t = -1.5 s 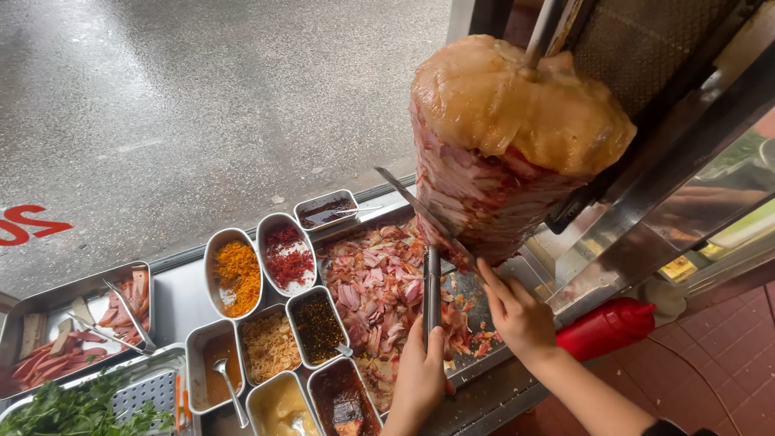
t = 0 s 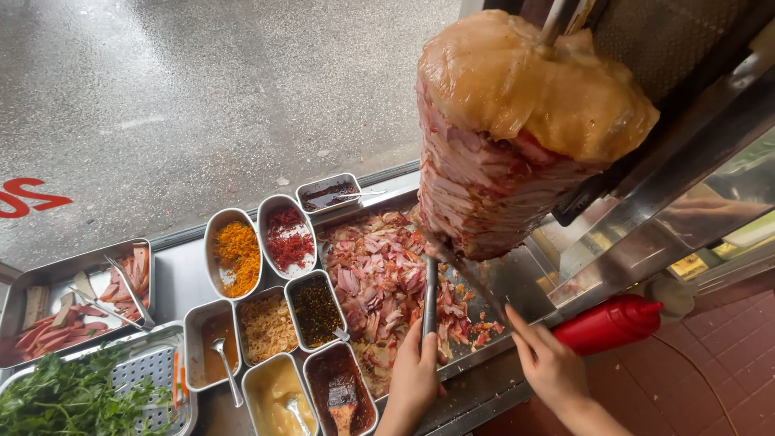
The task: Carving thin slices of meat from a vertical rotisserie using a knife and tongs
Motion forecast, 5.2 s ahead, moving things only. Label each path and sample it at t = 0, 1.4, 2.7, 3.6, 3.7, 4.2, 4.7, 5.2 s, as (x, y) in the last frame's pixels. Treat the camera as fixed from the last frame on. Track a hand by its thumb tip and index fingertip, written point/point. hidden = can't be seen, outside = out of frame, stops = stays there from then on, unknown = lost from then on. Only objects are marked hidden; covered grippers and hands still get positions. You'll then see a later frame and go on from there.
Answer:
long carving knife: (466, 274) (572, 239) (511, 190) (496, 205) (486, 187) (474, 192) (460, 194) (448, 197)
metal tongs: (430, 303) (435, 293) (438, 262) (438, 267) (439, 263) (438, 268) (433, 279) (435, 282)
left hand: (432, 333)/(437, 321) (448, 344)/(424, 310) (446, 306)/(423, 274) (445, 307)/(423, 278) (445, 309)/(428, 274) (445, 308)/(431, 277) (437, 316)/(438, 301) (439, 315)/(439, 297)
right hand: (516, 338)/(508, 309) (579, 336)/(610, 311) (547, 282)/(566, 252) (540, 293)/(548, 266) (539, 274)/(547, 252) (527, 279)/(532, 257) (508, 274)/(511, 249) (493, 275)/(494, 248)

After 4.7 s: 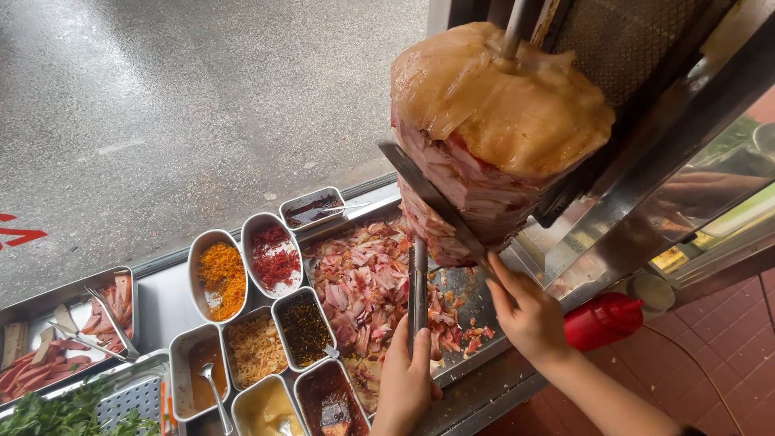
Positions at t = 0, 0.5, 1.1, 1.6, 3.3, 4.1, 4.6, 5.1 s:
long carving knife: (441, 206) (429, 210) (456, 280) (422, 299) hidden hidden hidden hidden
metal tongs: (419, 293) (421, 296) (421, 302) (373, 337) hidden hidden hidden hidden
left hand: (424, 331)/(425, 315) (427, 329)/(426, 310) (426, 334)/(425, 318) (399, 364)/(358, 349) unknown
right hand: (493, 283)/(493, 258) (478, 284)/(477, 258) (499, 342)/(495, 314) (468, 372)/(464, 337) unknown

